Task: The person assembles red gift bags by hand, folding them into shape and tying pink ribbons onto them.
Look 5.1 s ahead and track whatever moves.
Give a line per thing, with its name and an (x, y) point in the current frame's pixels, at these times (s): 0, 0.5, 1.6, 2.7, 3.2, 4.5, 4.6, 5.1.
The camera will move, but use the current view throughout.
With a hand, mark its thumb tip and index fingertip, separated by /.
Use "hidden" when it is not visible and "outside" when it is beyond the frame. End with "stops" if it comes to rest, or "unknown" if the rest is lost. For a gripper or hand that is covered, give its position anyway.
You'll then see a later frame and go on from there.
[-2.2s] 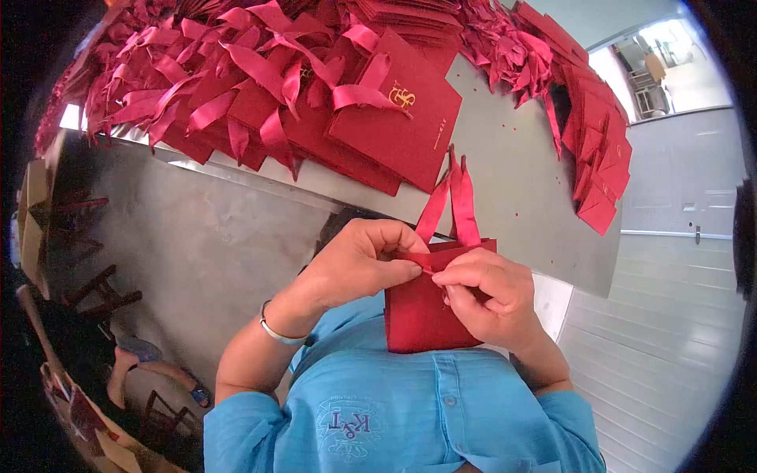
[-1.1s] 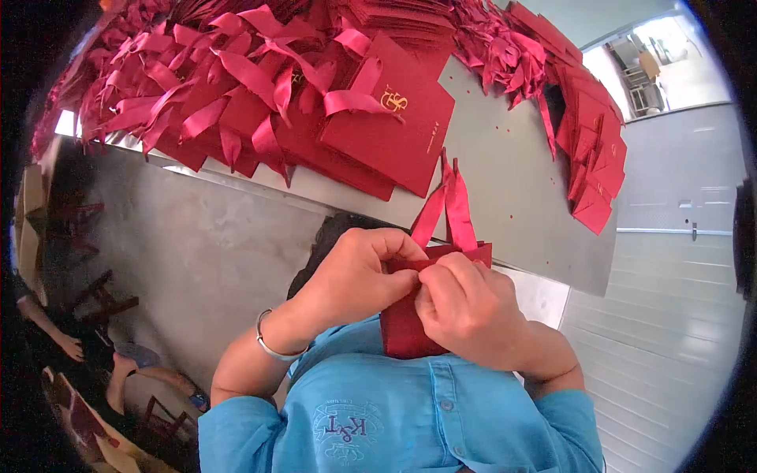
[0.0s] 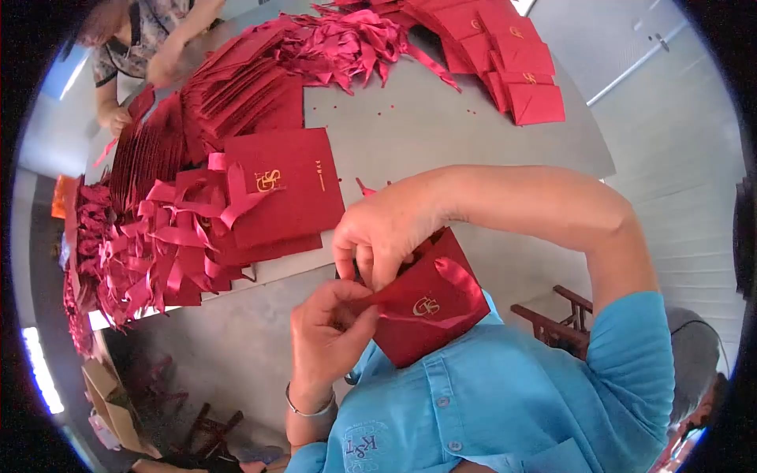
red gift bag with gold logo: (428, 303) (436, 308) (426, 303) (299, 207) (300, 186) (286, 175) (282, 169) (307, 166)
pink satin ribbon: (455, 278) (436, 295) (407, 266) (295, 168) (270, 176) (263, 165) stops
left hand: (372, 310)/(364, 293) (384, 309)/(376, 301) (376, 281)/(384, 273) (187, 231)/(203, 201) (232, 215)/(230, 201) (354, 176)/(341, 158) (348, 172)/(334, 156) (405, 148)/(396, 135)
right hand: (387, 290)/(361, 279) (361, 238)/(340, 225) (449, 264)/(458, 262) (345, 107)/(348, 92) (356, 235)/(342, 135) (398, 164)/(373, 137) (406, 152)/(390, 125) (500, 108)/(511, 85)

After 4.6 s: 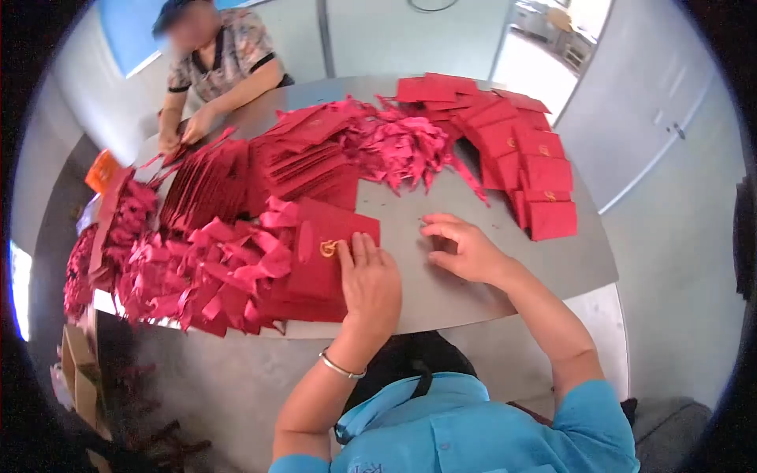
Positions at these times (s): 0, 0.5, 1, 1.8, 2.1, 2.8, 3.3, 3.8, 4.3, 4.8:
red gift bag with gold logo: (334, 251) (354, 253) stops
red gift bag with gold logo: (545, 161) (545, 161) (547, 162) (541, 190) (478, 244) (464, 261) (471, 261) (479, 336) (454, 364) (434, 365)
left hand: (387, 266)/(378, 250) (436, 253)/(430, 241) (437, 250)/(430, 235) (471, 246)/(467, 219) (445, 260)/(451, 238) (434, 266)/(437, 239) (447, 272)/(446, 262) (438, 332)/(429, 325) (431, 355)/(440, 334) (427, 358)/(423, 345)
right hand: (436, 258)/(428, 233) (520, 226)/(531, 206) (544, 206)/(556, 179) (540, 224)/(528, 216) (473, 288)/(455, 277) (487, 264)/(493, 247) (503, 275)/(512, 259) (525, 360)/(522, 335) (466, 349)/(473, 342) (446, 232)/(441, 224)

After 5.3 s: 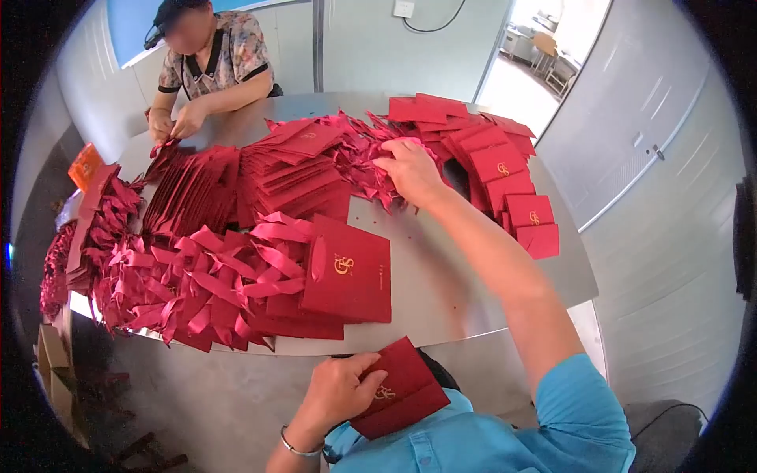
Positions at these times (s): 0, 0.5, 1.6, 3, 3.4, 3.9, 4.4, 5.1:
red gift bag with gold logo: (396, 388) (397, 386) (403, 396) (389, 402) (393, 409) (392, 402) stops
pink satin ribbon: hidden (413, 123) (441, 301) (419, 314) stops
left hand: (382, 373)/(378, 357) (387, 370)/(381, 357) (385, 375)/(396, 360) (376, 392)/(378, 359) (377, 395)/(376, 366) (375, 391)/(375, 358) (388, 390)/(387, 363) (390, 388)/(378, 360)
right hand: (390, 165)/(382, 161) (409, 123)/(410, 128) (409, 354)/(408, 348) (393, 356)/(393, 352) (390, 360)/(390, 357) (390, 352)/(390, 349) stops

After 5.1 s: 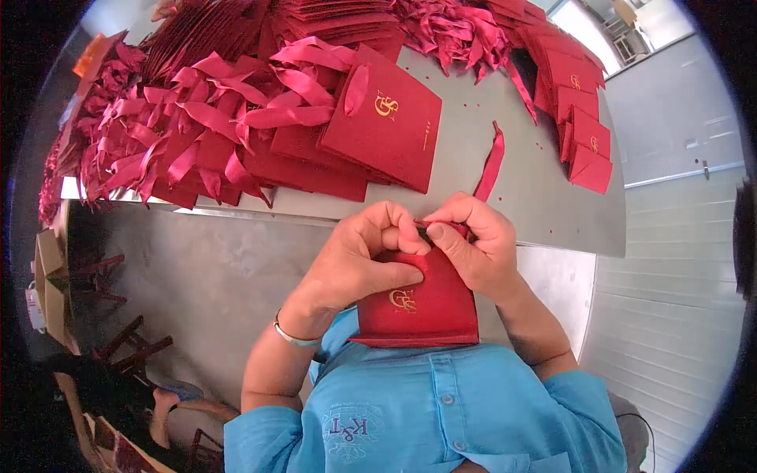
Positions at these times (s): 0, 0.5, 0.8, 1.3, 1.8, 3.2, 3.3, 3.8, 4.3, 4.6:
red gift bag with gold logo: (418, 296) (419, 295) (421, 293) (422, 295) (422, 296) (461, 302) (467, 303) (465, 302) (453, 292) (456, 293)
pink satin ribbon: (486, 186) (486, 183) (486, 178) (492, 209) (498, 211) (494, 271) (496, 281) (492, 273) (487, 262) (485, 264)
left hand: (416, 279)/(411, 235) (419, 275)/(415, 233) (425, 270)/(416, 236) (420, 273)/(415, 251) (422, 273)/(420, 250) (454, 271)/(451, 253) (457, 275)/(453, 256) (457, 276)/(458, 262) (447, 260)/(451, 236) (451, 255)/(456, 238)
right hand: (432, 226)/(432, 223) (432, 228)/(435, 221) (452, 231)/(457, 223) (460, 261)/(457, 260) (465, 270)/(462, 272) (461, 251)/(429, 247) (466, 258)/(430, 252) (466, 216)/(454, 199) (518, 208)/(515, 207) (510, 244)/(491, 255)

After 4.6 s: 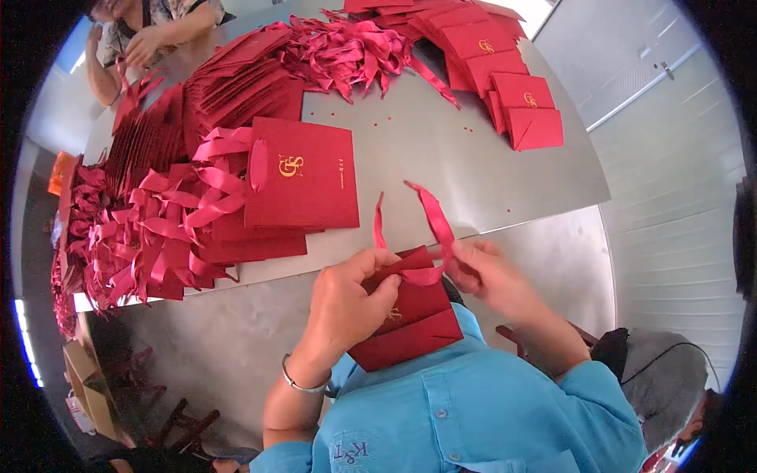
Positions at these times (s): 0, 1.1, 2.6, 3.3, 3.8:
red gift bag with gold logo: (407, 311) (379, 321) (401, 304) (391, 320) (393, 311)
pink satin ribbon: (431, 274) (418, 383) (286, 296) (323, 304) (440, 311)
left hand: (390, 278)/(391, 261) (393, 272)/(390, 263) (407, 249)/(403, 239) (396, 270)/(388, 264) (395, 264)/(389, 257)
right hand: (450, 246)/(438, 262) (372, 389)/(349, 358) (260, 249)/(235, 222) (325, 333)/(308, 290) (412, 297)/(437, 267)

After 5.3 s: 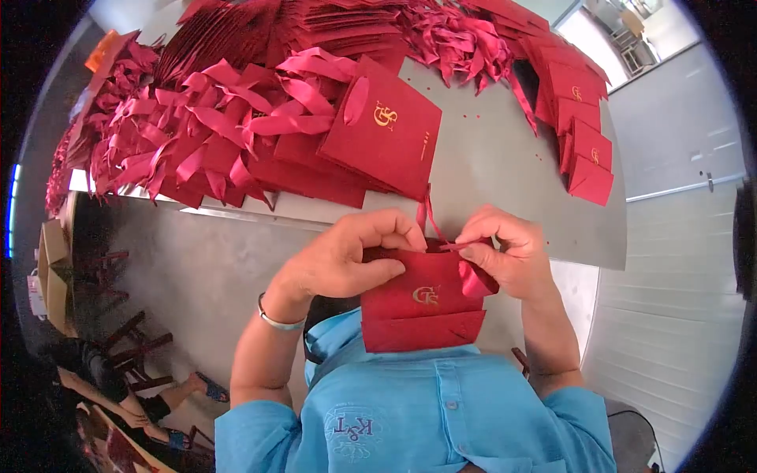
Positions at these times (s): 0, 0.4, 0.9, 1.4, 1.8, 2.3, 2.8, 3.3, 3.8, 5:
red gift bag with gold logo: (423, 299) (434, 310) (430, 303) (423, 301) (420, 299) (419, 298) (420, 296) (417, 294) (416, 294) (390, 299)
pink satin ribbon: (471, 274) (481, 284) (479, 279) (468, 275) (464, 271) (464, 273) (468, 276) (459, 271) (461, 273) (408, 288)
left hand: (395, 274)/(418, 247) (394, 291)/(407, 254) (393, 289)/(398, 247) (384, 295)/(390, 250) (382, 290)/(387, 246) (383, 288)/(394, 253) (389, 289)/(390, 250) (386, 290)/(388, 251) (396, 287)/(393, 256) (371, 278)/(387, 267)
right hand: (460, 252)/(464, 242) (470, 263)/(478, 252) (468, 256)/(476, 248) (455, 251)/(462, 244) (451, 249)/(454, 239) (456, 248)/(461, 241) (460, 251)/(465, 241) (444, 245)/(450, 239) (452, 247)/(455, 239) (405, 278)/(403, 283)

